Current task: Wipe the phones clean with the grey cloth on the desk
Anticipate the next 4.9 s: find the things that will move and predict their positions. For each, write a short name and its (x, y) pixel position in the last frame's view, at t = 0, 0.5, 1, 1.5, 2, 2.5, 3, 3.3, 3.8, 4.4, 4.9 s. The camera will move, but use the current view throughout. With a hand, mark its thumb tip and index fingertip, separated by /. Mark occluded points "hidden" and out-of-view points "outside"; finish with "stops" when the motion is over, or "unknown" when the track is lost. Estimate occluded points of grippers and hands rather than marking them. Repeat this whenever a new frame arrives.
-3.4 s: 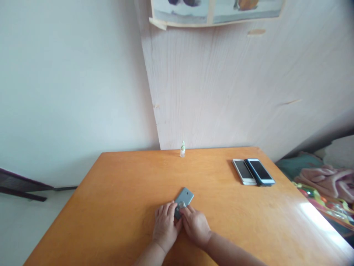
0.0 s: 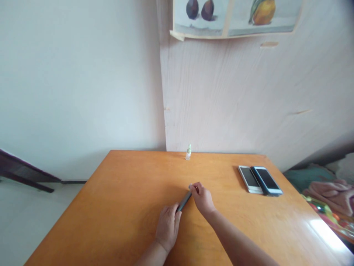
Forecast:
small grey cloth: (191, 187) (187, 184) (185, 187) (187, 183) (186, 186) (188, 185) (195, 199) (195, 204) (188, 200) (182, 206) (188, 189)
right hand: (192, 186)/(192, 190) (188, 183)/(188, 186) (184, 188)/(183, 192) (186, 186)/(186, 189) (186, 188)/(185, 191) (189, 185)/(188, 188) (198, 193)/(196, 199) (197, 197)/(195, 197) (190, 208)/(184, 204) (185, 204)/(184, 207) (189, 191)/(188, 193)

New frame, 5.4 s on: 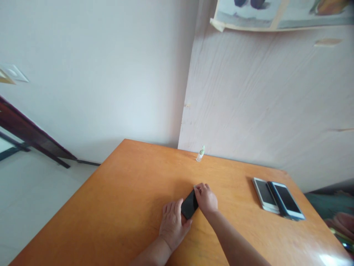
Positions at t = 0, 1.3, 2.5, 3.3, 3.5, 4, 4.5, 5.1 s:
small grey cloth: (196, 189) (197, 192) (200, 193) (197, 198) (188, 209) (188, 202) (188, 196) (200, 193)
right hand: (196, 190)/(195, 191) (198, 195)/(196, 196) (202, 196)/(200, 196) (199, 201)/(197, 202) (192, 210)/(191, 211) (188, 207)/(187, 207) (190, 198)/(189, 199) (202, 196)/(200, 197)

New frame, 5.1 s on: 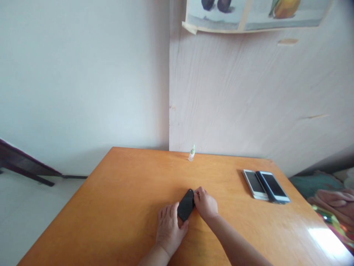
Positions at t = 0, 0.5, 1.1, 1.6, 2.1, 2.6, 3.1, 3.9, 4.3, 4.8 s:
grey phone with black screen: (186, 205) (185, 205) (184, 204) (192, 207) (199, 200) (196, 204) (198, 202) (198, 204) (198, 207) (201, 209)
small grey cloth: (195, 193) (194, 196) (196, 205) (198, 209) (207, 200) (203, 207) (211, 201) (212, 202) (206, 209) (208, 209)
left hand: (181, 221)/(179, 205) (181, 219)/(178, 206) (181, 212)/(176, 201) (195, 199)/(191, 202) (200, 203)/(198, 208) (196, 208)/(198, 211) (195, 208)/(198, 206) (196, 204)/(194, 207) (199, 203)/(194, 206) (203, 209)/(201, 210)
right hand: (196, 195)/(195, 197) (197, 200)/(195, 199) (199, 203)/(198, 203) (195, 199)/(196, 204) (212, 197)/(205, 198) (209, 199)/(203, 203) (211, 198)/(205, 205) (213, 193)/(210, 201) (209, 206)/(202, 208) (211, 206)/(208, 212)

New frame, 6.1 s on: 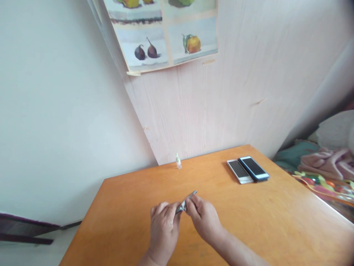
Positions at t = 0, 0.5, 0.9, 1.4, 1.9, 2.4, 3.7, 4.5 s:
grey phone with black screen: (185, 203) (184, 205) (184, 206) (184, 202) (177, 203) (184, 210) (186, 213) (187, 211)
small grey cloth: (184, 205) (193, 199) (194, 198) (194, 201) (194, 204) (198, 212) (188, 207) (179, 220)
left hand: (179, 212)/(181, 204) (179, 213)/(181, 206) (180, 213)/(182, 205) (178, 209)/(180, 204) (172, 206)/(173, 205) (181, 213)/(182, 212) (182, 224)/(184, 222) (182, 225)/(184, 225)
right hand: (189, 199)/(191, 210) (192, 196)/(195, 208) (194, 195)/(197, 207) (200, 189)/(204, 201) (194, 200)/(194, 212) (196, 203)/(198, 213) (189, 209)/(185, 206) (181, 216)/(179, 218)

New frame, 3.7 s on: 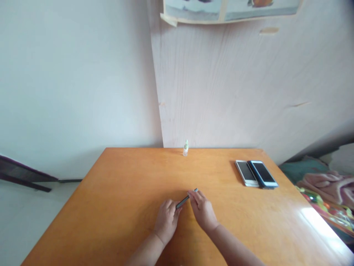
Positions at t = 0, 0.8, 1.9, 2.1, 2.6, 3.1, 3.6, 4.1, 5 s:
grey phone with black screen: (185, 199) (187, 197) (185, 198) (184, 198) (187, 200) (192, 206) (190, 204) (188, 204) (184, 206)
small grey cloth: (190, 194) (179, 204) (194, 196) (197, 193) (207, 199) (201, 200) (198, 198) (197, 191) (190, 190)
left hand: (180, 209)/(181, 207) (180, 209)/(181, 209) (179, 208)/(178, 207) (179, 209)/(177, 206) (180, 209)/(180, 202) (179, 216)/(186, 203) (183, 217)/(184, 202) (181, 217)/(182, 201) (180, 215)/(179, 197)
right hand: (191, 197)/(186, 193) (182, 202)/(178, 203) (198, 194)/(195, 198) (199, 192)/(196, 194) (210, 200)/(206, 201) (205, 207)/(199, 200) (201, 206)/(195, 199) (193, 208)/(192, 195) (185, 208)/(183, 196)

